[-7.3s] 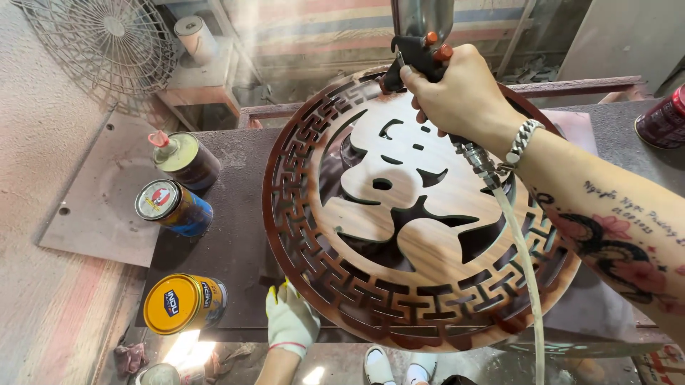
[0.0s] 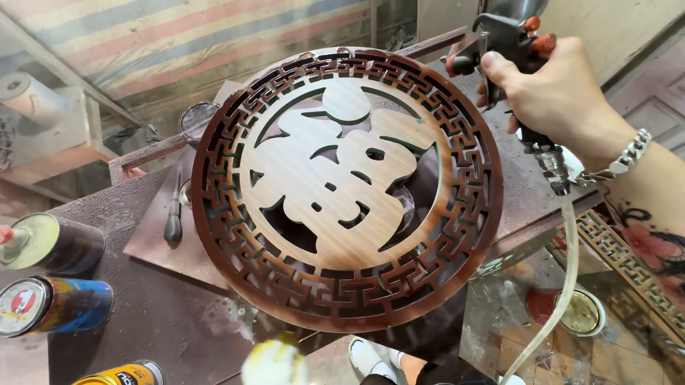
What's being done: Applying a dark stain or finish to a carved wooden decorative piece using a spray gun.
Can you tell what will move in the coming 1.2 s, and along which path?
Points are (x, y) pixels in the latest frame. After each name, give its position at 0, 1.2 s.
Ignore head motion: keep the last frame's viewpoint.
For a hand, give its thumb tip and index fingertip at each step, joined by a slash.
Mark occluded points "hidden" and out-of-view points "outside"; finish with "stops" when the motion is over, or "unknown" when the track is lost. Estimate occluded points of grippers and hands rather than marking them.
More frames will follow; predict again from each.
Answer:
spray gun with metal cup and hose: (508, 45) (470, 49)
round carved wooden panel: (347, 187) (332, 192)
square paint-stained turntable board: (177, 241) (165, 265)
left hand: (287, 356)/(282, 345) (242, 338)/(233, 315)
right hand: (486, 59)/(482, 68) (456, 66)/(462, 86)

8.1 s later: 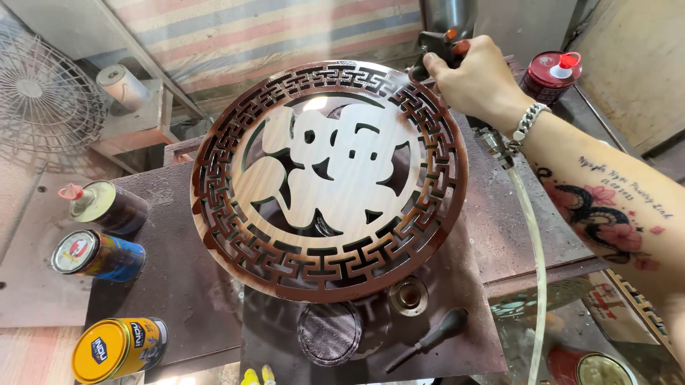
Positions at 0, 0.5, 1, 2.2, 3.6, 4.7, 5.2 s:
spray gun with metal cup and hose: (441, 48) (426, 45) (435, 50) (414, 51) (418, 52) (418, 49) (402, 50)
round carved wooden panel: hidden hidden (330, 179) (327, 175) (324, 182) (318, 184) (316, 189)
square paint-stained turntable board: hidden hidden (403, 299) (410, 293) (417, 291) (448, 264) (426, 300)
right hand: (431, 61)/(436, 82) (416, 57)/(423, 77) (425, 64)/(432, 82) (404, 65)/(414, 85) (410, 66)/(420, 87) (409, 59)/(417, 78) (394, 62)/(402, 80)

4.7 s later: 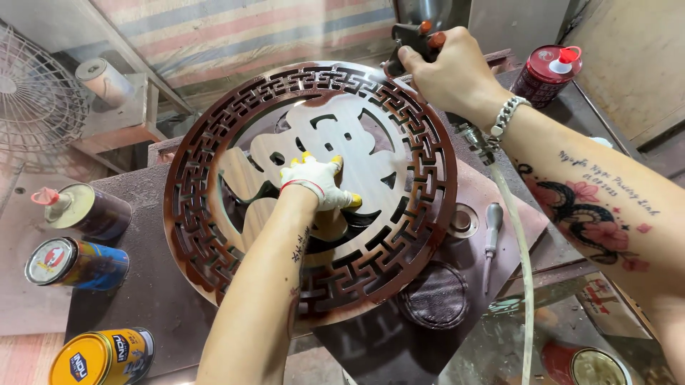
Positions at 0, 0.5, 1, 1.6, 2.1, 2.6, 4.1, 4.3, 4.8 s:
spray gun with metal cup and hose: (415, 43) (398, 43) (405, 50) (399, 61) (391, 61) (419, 69) (421, 79) (422, 81) (431, 88)
round carved wooden panel: (312, 187) (310, 192) (306, 194) (304, 194) (305, 196) (305, 197) (304, 202) stops
square paint-stained turntable board: (449, 267) (428, 305) (434, 302) (435, 302) (440, 300) (443, 301) (464, 276) stops
left hand: (357, 203)/(338, 162) (361, 196)/(334, 167) (361, 191)/(330, 167) (361, 189)/(328, 167) (361, 189)/(327, 166) (361, 188)/(326, 164) (365, 173)/(326, 163) (358, 174)/(324, 167) (362, 175)/(329, 169)
right hand: (406, 54)/(415, 74) (390, 58)/(398, 76) (396, 67)/(407, 88) (392, 79)/(402, 99) (383, 78)/(394, 97) (411, 85)/(420, 108) (413, 97)/(419, 118) (416, 98)/(422, 122) (422, 105)/(429, 130)

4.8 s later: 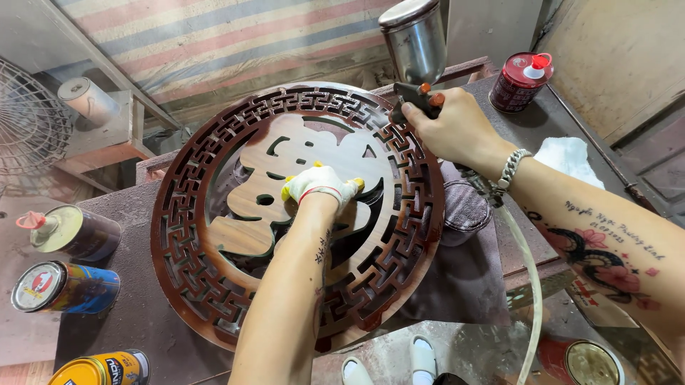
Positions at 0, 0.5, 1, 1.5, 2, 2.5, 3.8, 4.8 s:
spray gun with metal cup and hose: (417, 94) (432, 117) (446, 130) (454, 126) (528, 149) (489, 138) (354, 82) (286, 91)
round carved wooden panel: (298, 211) (297, 211) (300, 214) (300, 212) (295, 220) (293, 228) (306, 228) (299, 230)
square paint-stained turntable board: (460, 278) (464, 278) (464, 280) (463, 279) (457, 283) (461, 279) outside outside
left hand: (353, 181)/(321, 177) (360, 177)/(316, 166) (363, 180)/(320, 172) (364, 179)/(321, 172) (311, 226)/(324, 176) (318, 224)/(314, 183) (328, 190)/(294, 182) (319, 201)/(295, 194)
right hand: (410, 111)/(418, 135) (425, 136)/(432, 163) (435, 149)/(441, 174) (444, 144)/(448, 169) (511, 163)/(502, 178) (476, 153)/(471, 170) (345, 97)/(357, 110) (280, 107)/(298, 129)

